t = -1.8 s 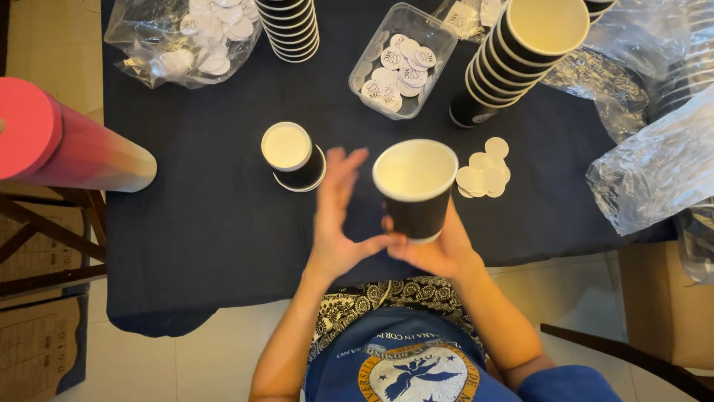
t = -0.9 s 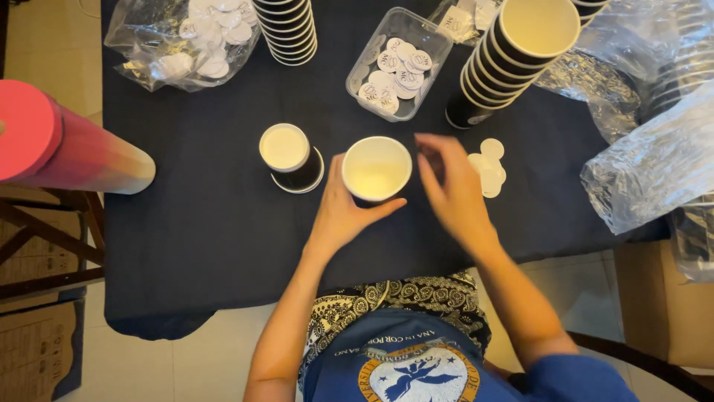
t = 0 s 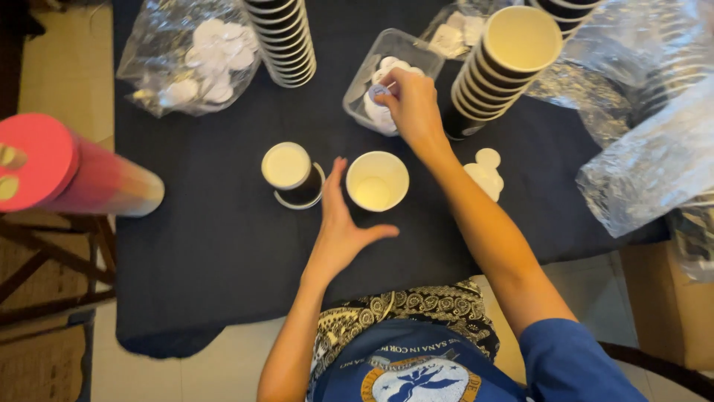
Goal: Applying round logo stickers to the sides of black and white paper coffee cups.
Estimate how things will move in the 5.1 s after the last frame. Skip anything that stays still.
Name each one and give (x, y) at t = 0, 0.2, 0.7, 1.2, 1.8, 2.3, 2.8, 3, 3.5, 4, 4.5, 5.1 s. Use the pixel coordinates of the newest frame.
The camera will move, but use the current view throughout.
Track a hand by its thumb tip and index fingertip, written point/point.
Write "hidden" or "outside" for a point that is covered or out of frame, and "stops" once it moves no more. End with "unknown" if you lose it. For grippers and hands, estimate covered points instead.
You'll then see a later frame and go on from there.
round white logo sticker: (379, 94) (400, 145) (403, 231) (445, 188) (409, 223) (409, 229) (404, 232) (407, 231) (410, 236) (408, 236) (419, 243) (409, 235)
round white logo sticker: hidden hidden (401, 233) (376, 94) (375, 102) (375, 102) hidden hidden hidden hidden hidden hidden
left hand: (395, 230)/(340, 163) (369, 229)/(324, 180) (397, 239)/(396, 227) (382, 105)/(377, 96) (416, 232)/(407, 205) (407, 245)/(405, 225) (399, 237)/(401, 227) (403, 238)/(403, 224) (409, 238)/(403, 224) (409, 240)/(403, 228) (417, 246)/(412, 235) (401, 235)/(402, 232)
right hand: (377, 100)/(380, 90) (395, 150)/(415, 143) (406, 232)/(405, 222) (446, 187)/(444, 173) (406, 237)/(411, 232) (400, 237)/(408, 218) (398, 242)/(402, 225) (398, 242)/(405, 223) (399, 252)/(405, 228) (397, 255)/(402, 226) (411, 262)/(415, 232) (401, 250)/(407, 225)

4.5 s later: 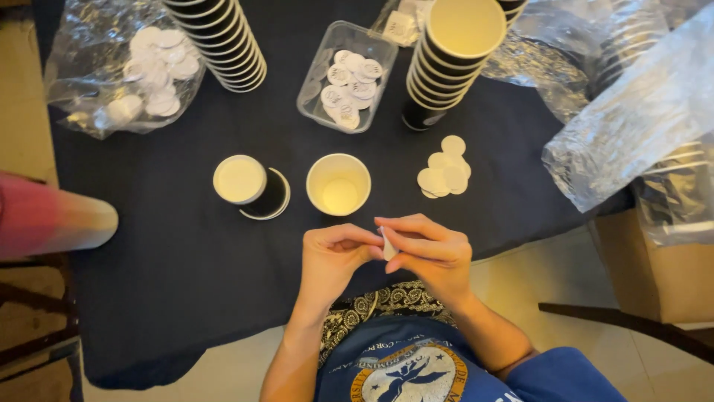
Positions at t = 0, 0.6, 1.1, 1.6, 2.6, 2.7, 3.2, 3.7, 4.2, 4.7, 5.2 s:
round white logo sticker: (388, 246) (377, 239) (378, 229) (357, 216) (359, 222) (359, 222) (357, 223) (394, 216) (466, 88) (438, 117) (432, 122)
round blank sticker backing: hidden hidden (387, 223) (419, 170) (412, 178) stops
left hand: (388, 248)/(382, 237) (371, 238)/(371, 235) (369, 232)/(369, 233) (344, 226)/(345, 222) (352, 235)/(339, 208) (353, 235)/(339, 209) (364, 235)/(339, 207) (364, 221)/(293, 183) (368, 214)/(302, 169) (370, 207)/(317, 165) (368, 207)/(318, 166)
right hand: (380, 268)/(382, 237) (369, 257)/(372, 231) (383, 218)/(380, 219) (424, 178)/(427, 177) (361, 238)/(362, 242) (362, 237)/(361, 241) (375, 228)/(371, 234) (407, 212)/(408, 221) (480, 80)/(519, 28) (454, 108)/(464, 103) (444, 119)/(455, 118)

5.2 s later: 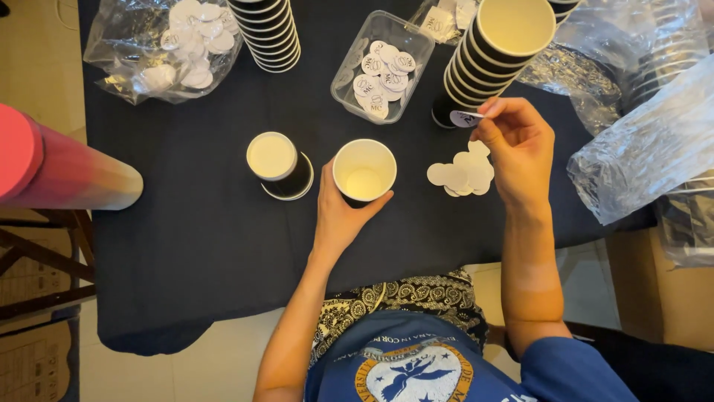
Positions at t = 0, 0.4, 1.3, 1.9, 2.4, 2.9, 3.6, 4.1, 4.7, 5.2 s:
black paper cup: (364, 175) (363, 175) (363, 184) (370, 187) (363, 190) (368, 196) (370, 196) (375, 200) stops
round white logo sticker: (465, 118) (463, 123) (448, 150) (449, 165) (399, 206) (414, 210) (395, 221) (381, 221) (384, 212) (392, 216)
left hand: (391, 197)/(345, 152) (391, 199)/(345, 153) (379, 193)/(341, 160) (387, 200)/(354, 155) (345, 165)/(355, 154) (349, 173)/(362, 158) (350, 178)/(355, 159) (357, 184)/(363, 163) (361, 183)/(356, 161) (378, 198)/(367, 166)
right hand: (478, 117)/(490, 117) (473, 128)/(484, 128) (460, 148)/(469, 138) (458, 165)/(468, 144) (411, 204)/(418, 197) (425, 209)/(422, 192) (409, 223)/(413, 216) (395, 221)/(396, 214) (391, 214)/(400, 205) (375, 225)/(405, 162)

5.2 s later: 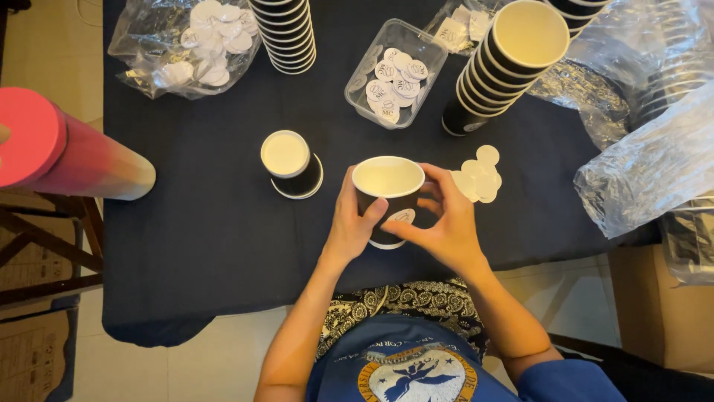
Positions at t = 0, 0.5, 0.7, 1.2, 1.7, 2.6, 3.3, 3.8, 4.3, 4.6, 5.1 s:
black paper cup: (388, 200) (422, 191) (557, 83) outside (537, 26) stops
black paper cup: (290, 162) (290, 162) (290, 162) (290, 162) (295, 160) (378, 192) (397, 199) (400, 194) (417, 176) (412, 186) (423, 188)
black paper cup: (297, 178) (297, 178) (297, 178) (297, 178) (301, 173) (363, 204) (380, 213) (383, 209) (381, 190) (378, 197) (367, 200)
round white logo sticker: (400, 219) (432, 220) (459, 175) (541, 40) hidden hidden hidden hidden hidden hidden hidden
left hand: (387, 200)/(377, 169) (387, 226)/(380, 152) (333, 208)/(321, 172) (303, 176)/(260, 169) (330, 180)/(271, 150) (378, 231)/(346, 161) (394, 244)/(367, 170) (398, 237)/(364, 165) (389, 219)/(353, 170) (362, 198)/(372, 200) (349, 196)/(358, 199)
right hand: (384, 227)/(416, 167) (398, 222)/(442, 132) (497, 126)/(633, 51) (507, 12)/outside (446, 112)/(505, 75) (357, 195)/(380, 161) (380, 203)/(399, 163) (385, 203)/(399, 162) (418, 173)/(431, 137) (416, 188)/(428, 151) (425, 205)/(436, 156)

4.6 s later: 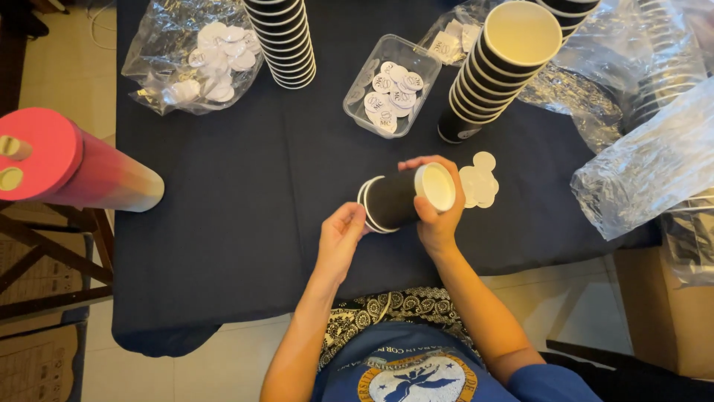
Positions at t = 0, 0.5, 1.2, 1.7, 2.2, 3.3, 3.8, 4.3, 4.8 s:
black paper cup: (409, 195) (420, 197) (403, 173) (357, 194) (368, 170) (377, 172) stops
black paper cup: (377, 207) (367, 210) (275, 170) stops
round white logo sticker: hidden hidden hidden hidden (374, 103) (385, 212) (396, 223) (396, 232) (399, 231)
left hand: (363, 208)/(372, 210) (350, 206)/(359, 209) (248, 194)/(233, 177) (390, 237)/(352, 176) (395, 197)/(355, 150) (387, 227)/(383, 209) (393, 236)/(391, 221) (394, 234)/(390, 224) (397, 231)/(394, 222)
right hand: (412, 197)/(424, 161) (422, 213)/(432, 166) (436, 168)/(401, 179) (395, 162)/(396, 158) (366, 109)/(381, 91) (384, 237)/(386, 225) (391, 236)/(394, 219) (394, 244)/(396, 226) (397, 242)/(399, 224)

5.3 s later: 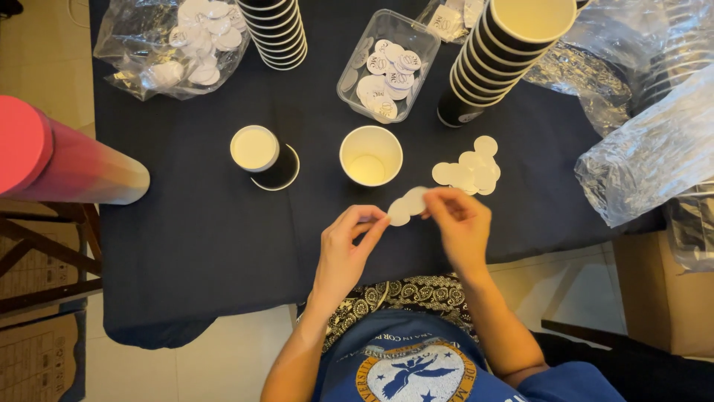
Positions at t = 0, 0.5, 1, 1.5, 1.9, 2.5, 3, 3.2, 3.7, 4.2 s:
black paper cup: (370, 159) (370, 159) (370, 159) (380, 180) (376, 183) (381, 191) stops
round white logo sticker: (399, 212) (392, 210) (398, 212) (411, 229) (413, 232) (396, 206) (389, 206) (389, 204) (392, 207) (396, 210)
round blank sticker backing: (417, 201) (460, 177) stops
left hand: (386, 223)/(385, 219) (387, 220)/(381, 222) (374, 215)/(334, 190) (385, 191)/(377, 154) (393, 202)/(360, 157) (376, 182)/(372, 158) (374, 180)/(370, 154) (375, 182)/(370, 155) (382, 186)/(368, 155) (386, 190)/(370, 157)
right hand: (427, 195)/(426, 194) (393, 229)/(398, 224) (409, 217)/(409, 220) (425, 232)/(425, 232) (423, 240)/(429, 235) (409, 209)/(411, 205) (406, 210)/(407, 206) (405, 207)/(406, 203) (396, 204)/(416, 193) (384, 211)/(412, 150)

